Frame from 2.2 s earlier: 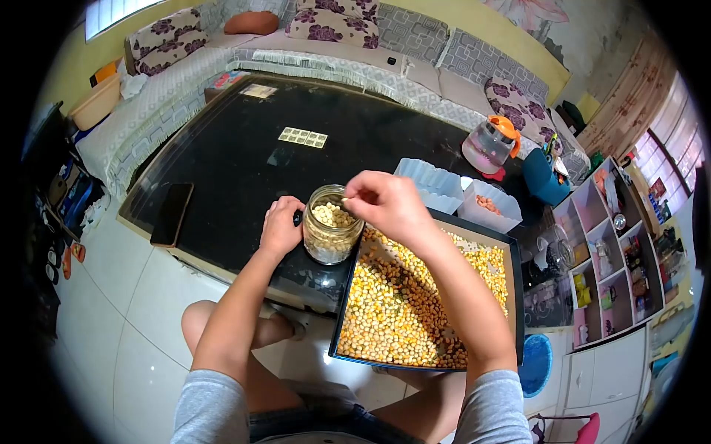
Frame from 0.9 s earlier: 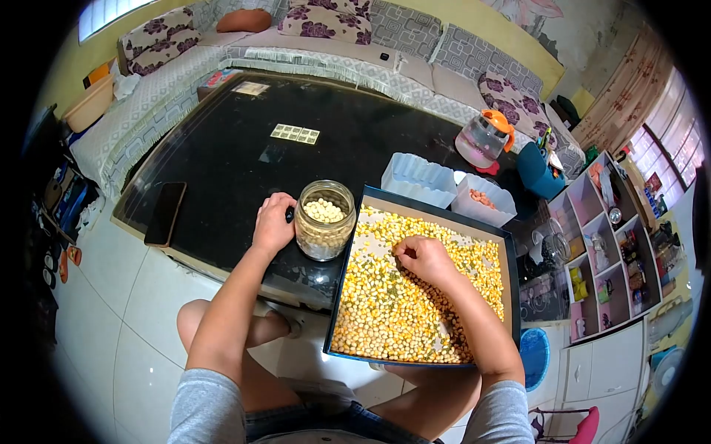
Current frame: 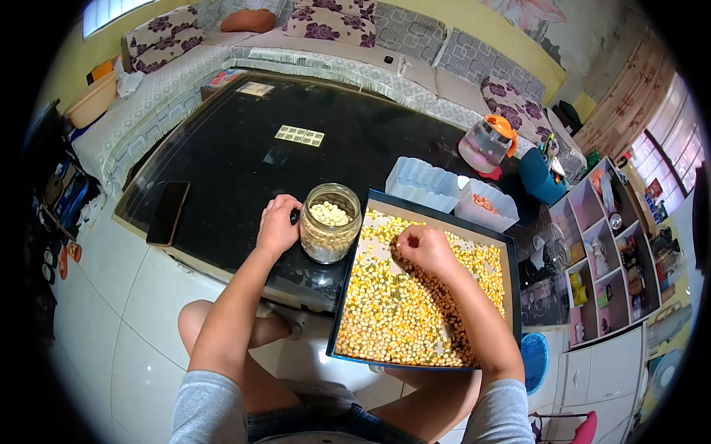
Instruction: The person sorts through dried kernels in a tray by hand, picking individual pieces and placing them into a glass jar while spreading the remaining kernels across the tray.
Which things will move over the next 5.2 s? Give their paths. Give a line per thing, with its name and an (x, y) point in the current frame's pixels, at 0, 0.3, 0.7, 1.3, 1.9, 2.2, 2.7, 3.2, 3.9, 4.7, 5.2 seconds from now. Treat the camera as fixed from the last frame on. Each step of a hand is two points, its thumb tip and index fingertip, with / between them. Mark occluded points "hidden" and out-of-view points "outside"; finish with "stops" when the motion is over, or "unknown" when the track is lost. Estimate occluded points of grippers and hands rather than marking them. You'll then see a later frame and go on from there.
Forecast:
pale dried bean: (399, 246) (376, 196) hidden hidden hidden hidden hidden hidden hidden hidden hidden
right hand: (401, 246)/(402, 243) (380, 201)/(382, 195) (369, 255)/(370, 241) (361, 287)/(378, 243) (382, 278)/(399, 237) (378, 268)/(393, 232) (396, 247)/(395, 237) (395, 243)/(396, 239) (360, 244)/(363, 244) (362, 246)/(365, 241) (372, 223)/(374, 223)

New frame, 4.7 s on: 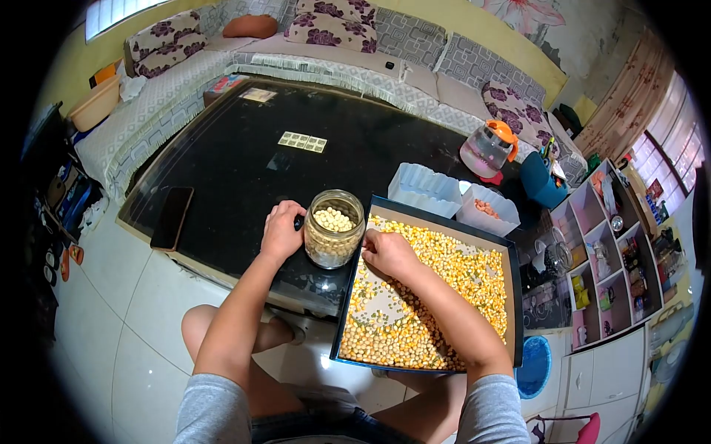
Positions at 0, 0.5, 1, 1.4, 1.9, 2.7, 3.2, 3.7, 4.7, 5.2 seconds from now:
right hand: (365, 252)/(368, 246) (376, 229)/(377, 229) (349, 211)/(352, 201) (386, 289)/(388, 285) (368, 294)/(366, 292) (367, 314)/(363, 310) (372, 310)/(368, 304) (380, 231)/(380, 225) (372, 298)/(369, 294) (360, 313)/(352, 311)

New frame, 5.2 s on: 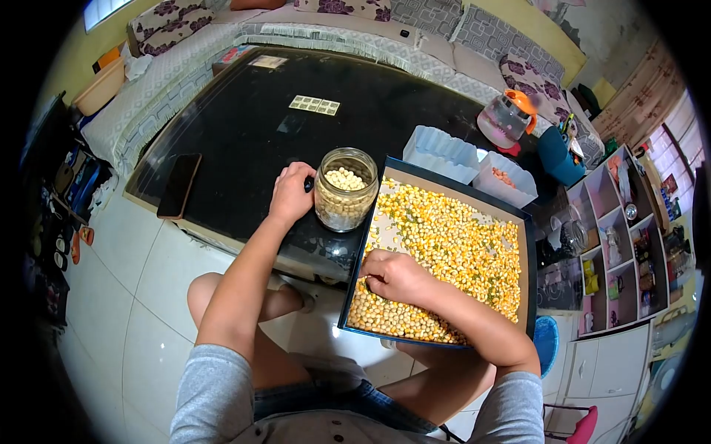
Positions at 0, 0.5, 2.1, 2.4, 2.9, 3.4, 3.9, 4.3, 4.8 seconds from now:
right hand: (371, 279)/(363, 277) (375, 280)/(365, 279) (371, 181)/(372, 173) (376, 222)/(378, 215) (386, 320)/(363, 289) (390, 297)/(377, 252) (408, 245)/(406, 226) (409, 244)/(406, 240) (411, 244)/(409, 237)

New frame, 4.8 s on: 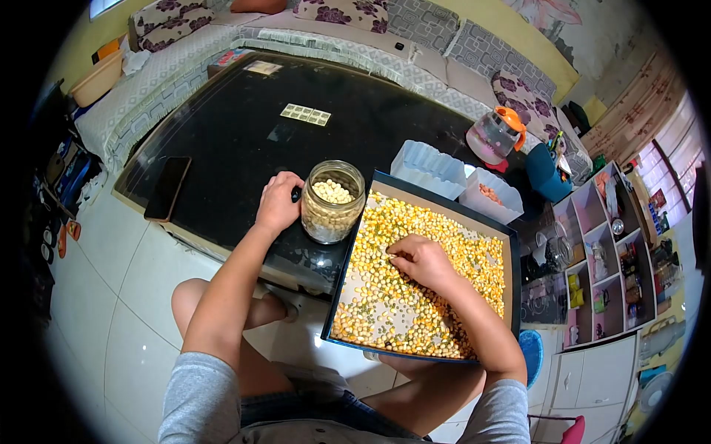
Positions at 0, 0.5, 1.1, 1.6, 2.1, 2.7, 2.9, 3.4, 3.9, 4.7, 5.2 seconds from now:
right hand: (396, 258)/(394, 251) (400, 264)/(400, 260) (398, 268)/(397, 264) (383, 260)/(383, 257) (386, 246)/(384, 244) (390, 252)/(388, 249) (389, 249)/(388, 246) (349, 173)/(349, 166) (381, 255)/(378, 247) (387, 254)/(385, 250) (375, 257)/(372, 251)

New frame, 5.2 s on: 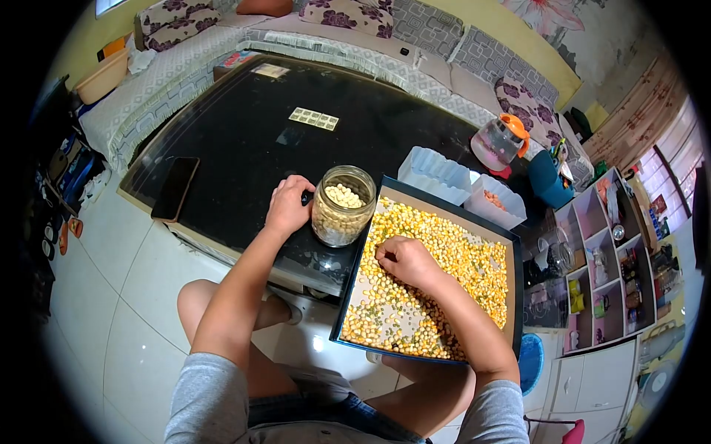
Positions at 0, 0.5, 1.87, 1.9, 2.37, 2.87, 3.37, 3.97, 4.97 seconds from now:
right hand: (383, 260)/(380, 255) (393, 227)/(395, 225) (378, 254)/(378, 250) (376, 255)/(376, 250) (390, 237)/(388, 234) (368, 202)/(370, 192) (376, 260)/(374, 254) (390, 201)/(389, 195) (380, 265)/(378, 260)

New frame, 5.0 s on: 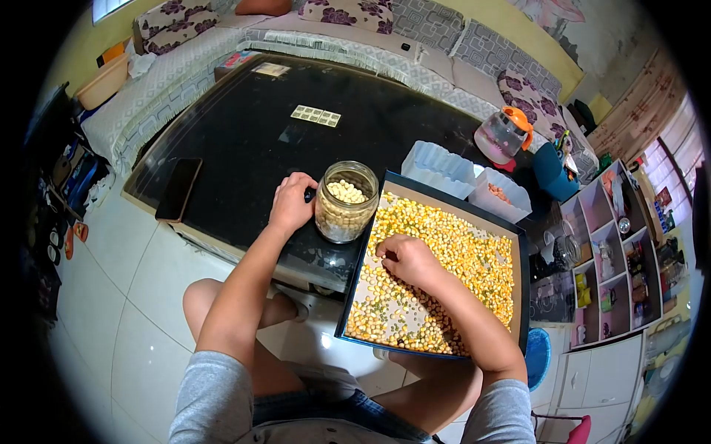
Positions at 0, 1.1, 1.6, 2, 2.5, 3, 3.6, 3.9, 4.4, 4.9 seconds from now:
right hand: (384, 260)/(382, 255) (372, 241)/(374, 240) (377, 253)/(379, 249) (370, 270)/(368, 266) (387, 213)/(386, 211) (381, 262)/(381, 255) (373, 274)/(367, 269) (384, 251)/(382, 246) (381, 230)/(380, 222) (382, 274)/(382, 271)

